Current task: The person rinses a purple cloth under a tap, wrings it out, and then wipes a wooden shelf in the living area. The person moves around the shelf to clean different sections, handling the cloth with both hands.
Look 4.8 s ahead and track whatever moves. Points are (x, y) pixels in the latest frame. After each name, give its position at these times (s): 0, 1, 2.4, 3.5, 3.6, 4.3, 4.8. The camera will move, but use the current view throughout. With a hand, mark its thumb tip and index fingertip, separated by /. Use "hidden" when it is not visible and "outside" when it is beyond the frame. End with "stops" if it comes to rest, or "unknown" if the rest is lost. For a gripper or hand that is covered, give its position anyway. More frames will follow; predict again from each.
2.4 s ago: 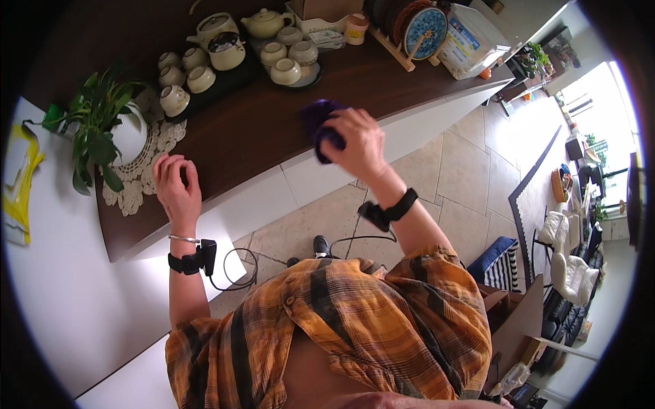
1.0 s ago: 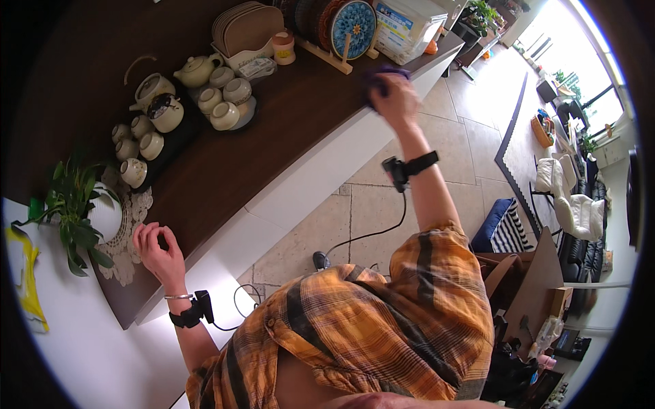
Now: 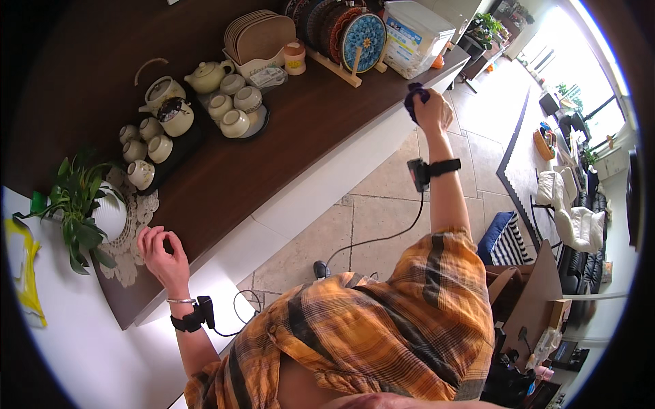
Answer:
purple cloth: (417, 102) (316, 95) (308, 127) (226, 176) (209, 201) (197, 218) (187, 234)
left hand: (168, 234)/(166, 235) (171, 234)/(168, 236) (174, 232)/(171, 235) (169, 231)/(168, 231) (166, 231)/(166, 230) (162, 228)/(157, 225) (199, 223)/(171, 201)
right hand: (412, 94)/(418, 93) (305, 97)/(309, 76) (301, 141)/(293, 120) (217, 191)/(208, 169) (213, 219)/(197, 202) (205, 224)/(178, 203) (207, 225)/(179, 208)

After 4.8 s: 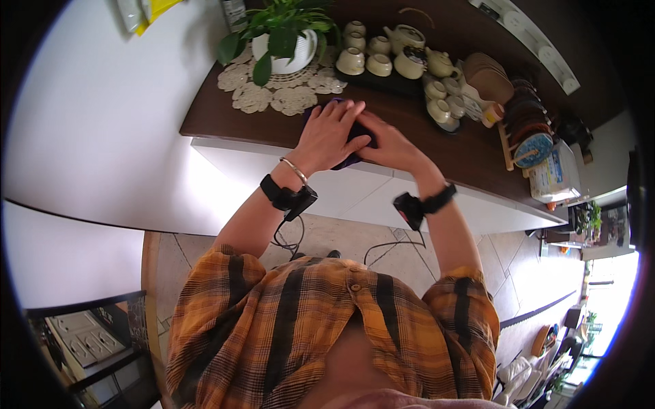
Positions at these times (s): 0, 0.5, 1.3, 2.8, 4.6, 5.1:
purple cloth: (343, 133) (255, 126) (208, 128) hidden (212, 151) (240, 165)
left hand: (365, 137)/(364, 103) (264, 127)/(254, 114) (223, 122)/(211, 117) (233, 63)/(236, 49) (211, 154)/(198, 145) (234, 163)/(227, 145)
right hand: (363, 144)/(355, 112) (356, 125)/(360, 113) (359, 127)/(363, 113) (357, 132)/(361, 114) (359, 127)/(362, 112) (360, 126)/(362, 112)

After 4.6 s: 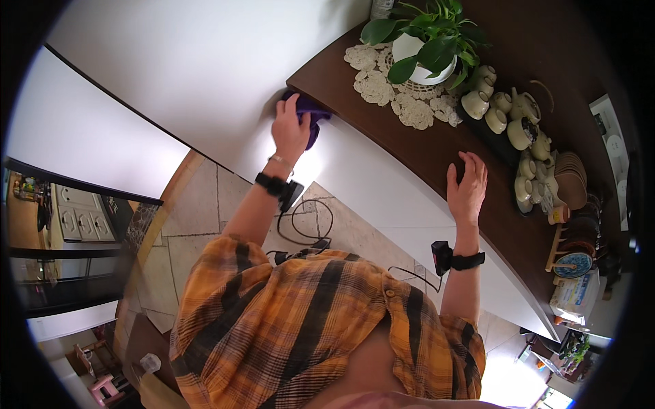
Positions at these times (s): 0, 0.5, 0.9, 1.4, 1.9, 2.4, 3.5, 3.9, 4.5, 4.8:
purple cloth: (307, 115) (336, 144) (329, 77) (328, 74) (314, 105) (319, 92) (377, 135) (405, 167) (399, 141) (369, 97)
cream lace doily: (402, 92) (402, 92) (402, 92) (402, 92) (402, 92) (402, 92) (402, 92) (402, 92) (397, 69) (409, 74)
left hand: (305, 117)/(297, 101) (331, 139)/(333, 120) (333, 78)/(322, 65) (326, 68)/(328, 49) (323, 84)/(323, 71) (325, 87)/(323, 72) (371, 138)/(379, 120) (397, 172)/(410, 157) (391, 138)/(409, 129) (363, 84)/(378, 80)

